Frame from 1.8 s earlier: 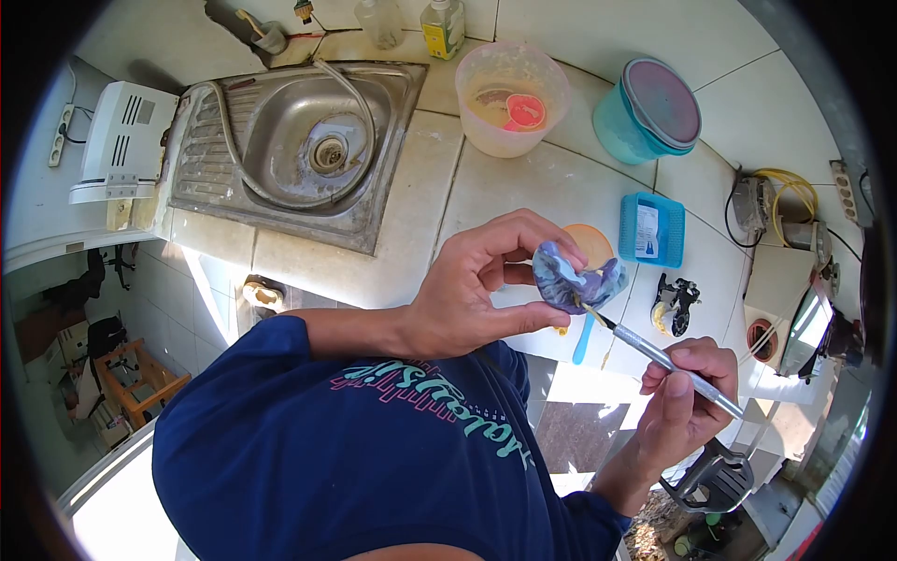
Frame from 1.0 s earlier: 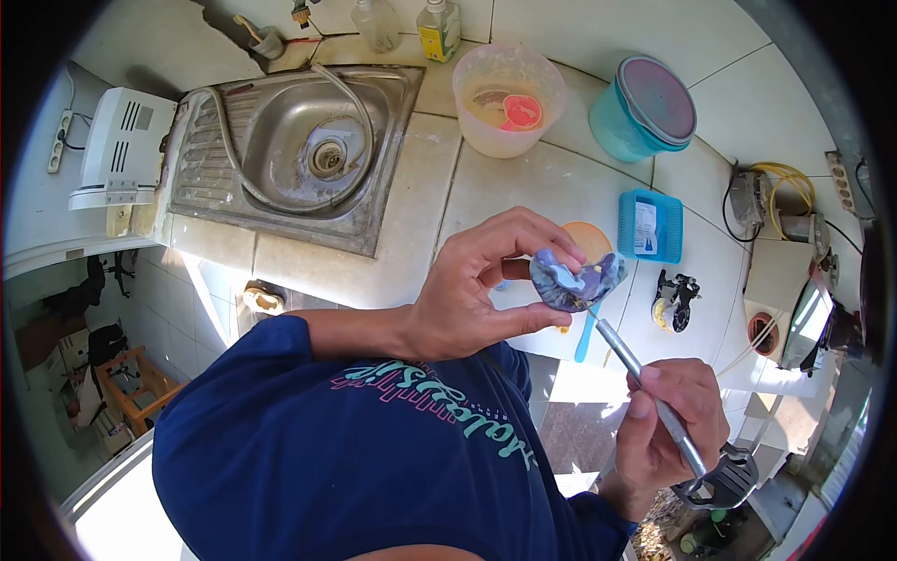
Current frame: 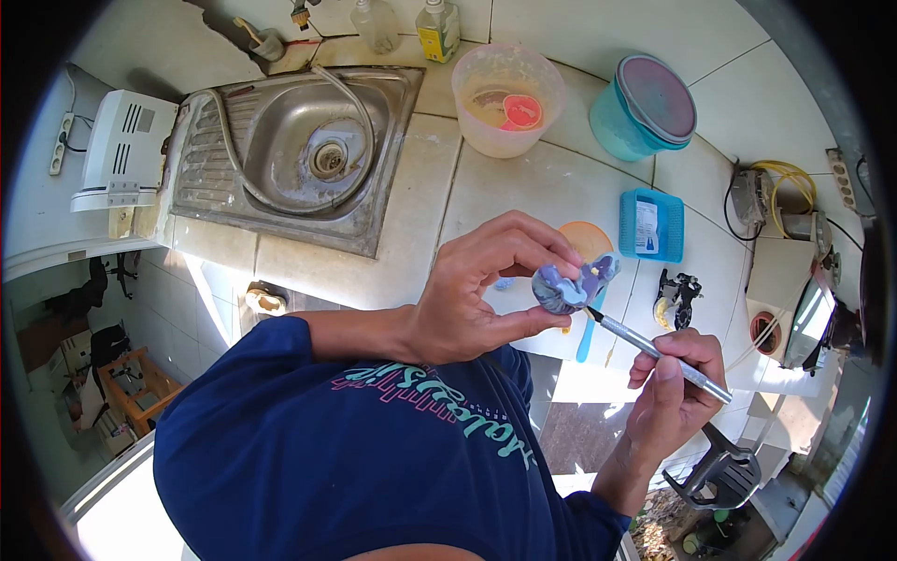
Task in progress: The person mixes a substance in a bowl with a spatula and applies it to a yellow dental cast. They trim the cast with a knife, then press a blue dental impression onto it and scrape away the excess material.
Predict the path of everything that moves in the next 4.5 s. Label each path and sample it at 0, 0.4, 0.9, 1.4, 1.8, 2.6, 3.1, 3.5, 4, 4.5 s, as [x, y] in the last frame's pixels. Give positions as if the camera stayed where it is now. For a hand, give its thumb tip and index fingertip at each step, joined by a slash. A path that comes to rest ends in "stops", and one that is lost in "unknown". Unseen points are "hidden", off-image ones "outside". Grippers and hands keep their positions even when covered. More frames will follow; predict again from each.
blue dental impression tray: [572, 286] [572, 287] [568, 281] [566, 281] [564, 283] [583, 236] [569, 235] [567, 234] [571, 228] [596, 252]
silver craft knife: [655, 352] [653, 358] [627, 386] [637, 377] [631, 381] [561, 324] [612, 325] [602, 313] [620, 319] [643, 346]
left hand: [558, 326]/[570, 275] [565, 326]/[569, 275] [560, 322]/[562, 268] [563, 322]/[569, 268] [562, 329]/[566, 273] [587, 251]/[580, 236] [573, 249]/[567, 232] [569, 249]/[565, 230] [569, 246]/[568, 220] [584, 289]/[592, 239]
right hand: [666, 352]/[665, 342] [670, 366]/[667, 351] [622, 390]/[632, 370] [646, 388]/[651, 365] [638, 402]/[644, 370] [559, 331]/[564, 314] [618, 321]/[613, 323] [608, 306]/[604, 311] [633, 318]/[628, 317] [647, 361]/[658, 348]

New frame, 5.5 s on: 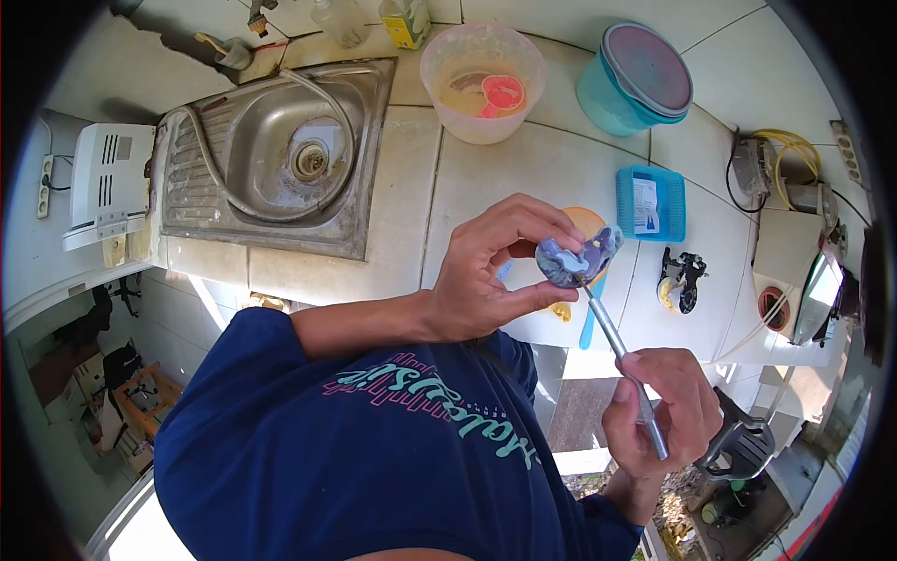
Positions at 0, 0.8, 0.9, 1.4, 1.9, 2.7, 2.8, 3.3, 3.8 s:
blue dental impression tray: hidden [574, 259] [575, 261] [576, 267] [579, 271] [575, 263] [569, 253] [529, 254] [520, 266]
silver craft knife: [625, 363] [630, 370] [631, 372] [646, 368] [654, 379] [642, 399] [664, 405] [634, 310] [629, 296]
right hand: [623, 376]/[634, 358] [628, 381]/[637, 368] [627, 381]/[636, 368] [647, 365]/[654, 353] [647, 367]/[653, 354] [626, 395]/[634, 381] [651, 401]/[665, 385] [637, 298]/[638, 292] [604, 307]/[617, 290]

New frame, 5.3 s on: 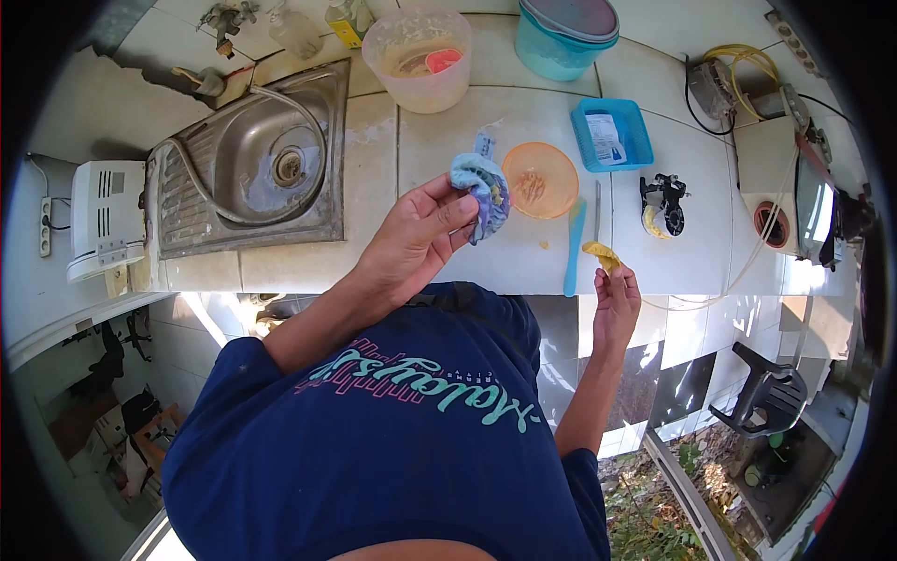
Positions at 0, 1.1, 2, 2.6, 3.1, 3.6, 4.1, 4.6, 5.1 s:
blue dental impression tray: [481, 194] [526, 222] [522, 197] [527, 214] [526, 214] [522, 212] [521, 204] [503, 155] [537, 209]
yellow dental cast: [603, 254] [621, 270] [598, 254] [563, 245] [535, 250] [512, 255] [505, 246] [500, 193] [531, 236]
left hand: [470, 198]/[485, 174] [526, 244]/[541, 185] [508, 215]/[523, 149] [520, 258]/[510, 156] [509, 263]/[511, 174] [496, 258]/[505, 181] [501, 269]/[506, 177] [492, 196]/[487, 162] [524, 243]/[518, 191]
right hand: [618, 267]/[613, 261] [638, 290]/[630, 242] [607, 274]/[619, 220] [550, 271]/[602, 223] [520, 275]/[578, 233] [512, 279]/[561, 243] [504, 263]/[553, 230] [517, 224]/[532, 175] [521, 263]/[531, 226]

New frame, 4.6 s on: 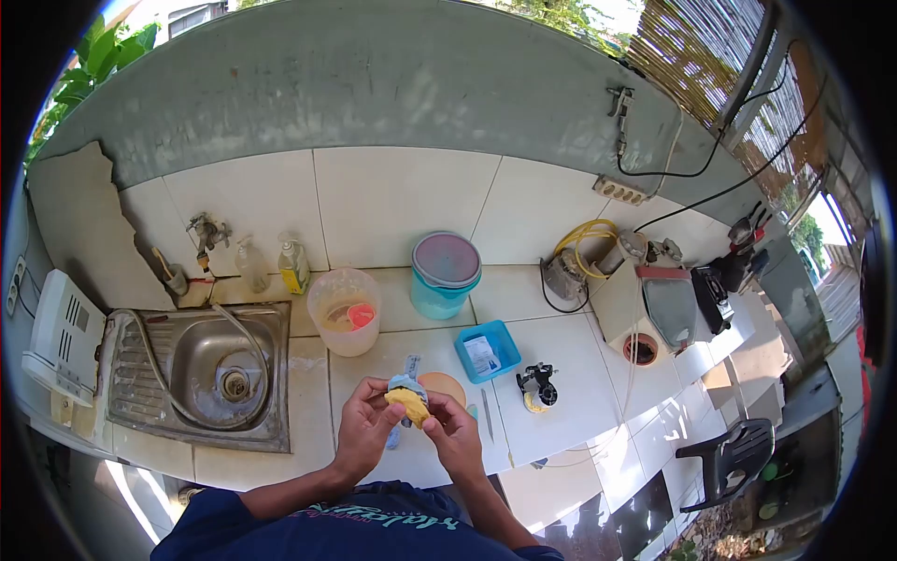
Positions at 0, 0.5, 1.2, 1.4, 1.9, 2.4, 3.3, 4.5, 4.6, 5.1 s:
blue dental impression tray: [406, 384] [431, 412] [390, 491] [385, 490] [395, 470] [404, 450] [463, 466] [429, 468] [430, 469] [431, 455]
yellow dental cast: [408, 404] [426, 429] [385, 505] [382, 505] [398, 492] [403, 464] [468, 479] [448, 477] [450, 476] [440, 469]
left hand: [404, 406]/[399, 389] [427, 431]/[419, 404] [369, 521]/[395, 478] [368, 523]/[390, 480] [385, 515]/[382, 466] [391, 476]/[405, 434] [443, 497]/[448, 456] [420, 495]/[420, 465] [425, 493]/[426, 463] [423, 494]/[421, 448]
right hand: [419, 420]/[424, 393] [428, 445]/[431, 425] [374, 522]/[416, 491] [374, 524]/[414, 490] [413, 512]/[440, 459] [397, 471]/[434, 435] [478, 490]/[491, 442] [446, 486]/[466, 448] [451, 484]/[469, 448] [445, 477]/[470, 432]

